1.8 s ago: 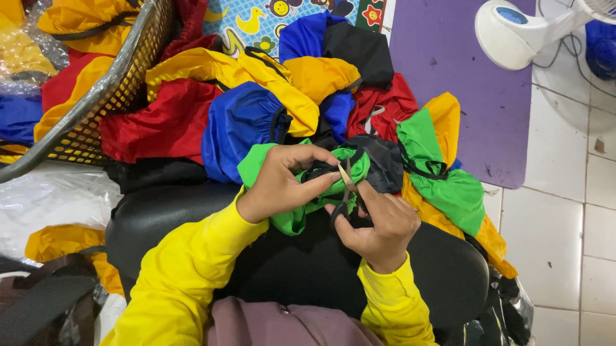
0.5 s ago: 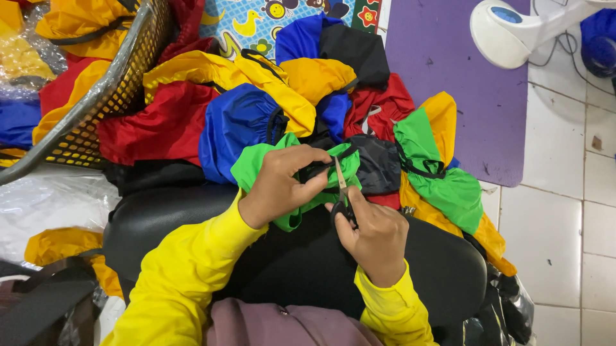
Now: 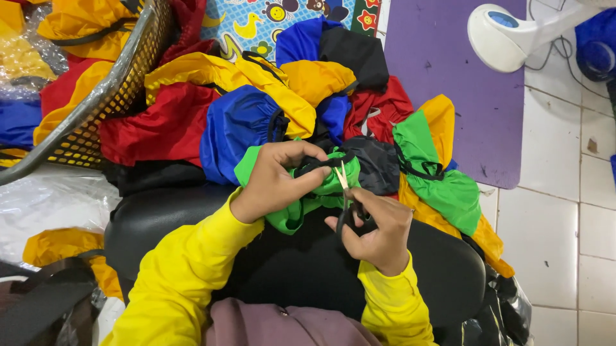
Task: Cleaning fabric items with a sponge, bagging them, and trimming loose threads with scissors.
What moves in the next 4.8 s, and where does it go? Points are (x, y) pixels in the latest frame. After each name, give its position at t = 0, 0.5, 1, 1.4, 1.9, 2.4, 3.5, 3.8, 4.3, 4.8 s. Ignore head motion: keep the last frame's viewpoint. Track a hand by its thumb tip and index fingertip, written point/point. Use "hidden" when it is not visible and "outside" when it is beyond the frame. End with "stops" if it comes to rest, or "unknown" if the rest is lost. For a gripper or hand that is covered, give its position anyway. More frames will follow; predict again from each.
black-handled scissors: (346, 196) (346, 192) (345, 192) (343, 192) (342, 193) (343, 194) (389, 181) (395, 187) (395, 183) (366, 208)
green fabric cover with black strap: (298, 185) (299, 188) (298, 185) (296, 184) (295, 184) (296, 184) (297, 175) (292, 182) (286, 187) (282, 182)
left hand: (324, 169)/(327, 158) (321, 165)/(329, 156) (327, 164)/(336, 155) (326, 165)/(335, 155) (322, 166)/(335, 157) (323, 167)/(335, 158) (335, 193)/(353, 195) (343, 212)/(353, 209) (342, 213)/(338, 195) (331, 176)/(319, 190)
right hand: (328, 214)/(344, 194) (340, 206)/(355, 189) (343, 208)/(355, 188) (344, 208)/(352, 186) (340, 210)/(343, 187) (331, 209)/(344, 191) (365, 182)/(372, 174) (363, 185)/(377, 178) (362, 182)/(377, 170) (339, 238)/(346, 191)

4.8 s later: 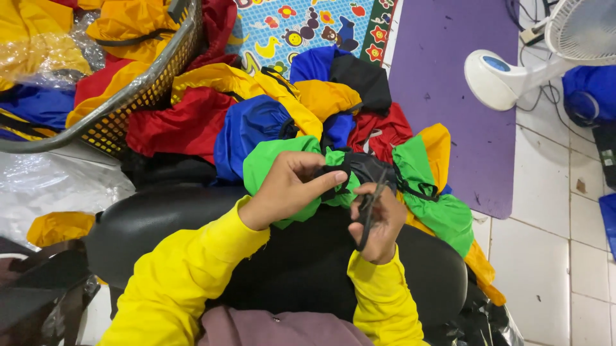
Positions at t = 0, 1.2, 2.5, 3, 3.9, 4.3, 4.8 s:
black-handled scissors: (372, 205) (351, 189) (351, 188) (358, 195) (348, 188) stops
green fabric cover with black strap: (296, 175) (299, 162) (301, 162) stops
left hand: (341, 173)/(330, 185) (343, 164)/(326, 177) (342, 165)/(323, 176) (335, 160)/(321, 174) (339, 159)/(322, 175) (343, 164)/(326, 178) (342, 164)/(326, 174)
right hand: (345, 228)/(354, 190) (334, 195)/(351, 180) (341, 195)/(351, 181) (336, 201)/(351, 188) (333, 196)/(349, 184) (330, 201)/(347, 186) (344, 201)/(350, 184)

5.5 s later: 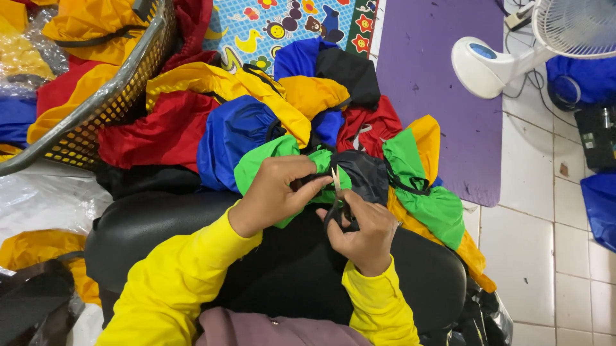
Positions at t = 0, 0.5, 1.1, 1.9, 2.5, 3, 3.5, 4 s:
black-handled scissors: (339, 198) (339, 195) (338, 195) (379, 201) (399, 213) (445, 210) (463, 200) (461, 195)
green fabric cover with black strap: (288, 173) (288, 173) (290, 173) (291, 178) (307, 194) (313, 178) (334, 194) (341, 192)
left hand: (327, 179)/(316, 188) (328, 175)/(315, 185) (328, 173)/(316, 184) (322, 189)/(309, 206) (305, 192)/(321, 182) (244, 147)/(258, 135) (302, 177)/(308, 167) (320, 200)/(341, 162)
right hand: (332, 212)/(337, 193) (328, 206)/(337, 190) (329, 203)/(340, 188) (354, 190)/(377, 176) (375, 231)/(381, 200) (440, 218)/(445, 202) (465, 199)/(464, 188) (454, 184)/(453, 179)

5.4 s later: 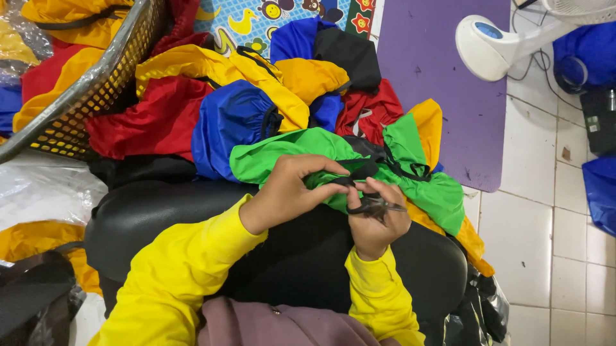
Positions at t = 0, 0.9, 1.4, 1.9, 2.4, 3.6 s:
black-handled scissors: (375, 204) (359, 191) (350, 185) (333, 183) (334, 182) (346, 192)
green fabric cover with black strap: (308, 163) (309, 157) (314, 154) stops
left hand: (346, 190)/(348, 171) (330, 167)/(339, 156) (318, 156)/(330, 151) (316, 154)/(326, 151) (315, 154)/(321, 149) (329, 162)/(337, 150)
right hand: (349, 181)/(368, 179) (333, 191)/(351, 169) (328, 184)/(352, 175) (317, 192)/(335, 180) (325, 187)/(335, 180) (321, 200)/(353, 180)

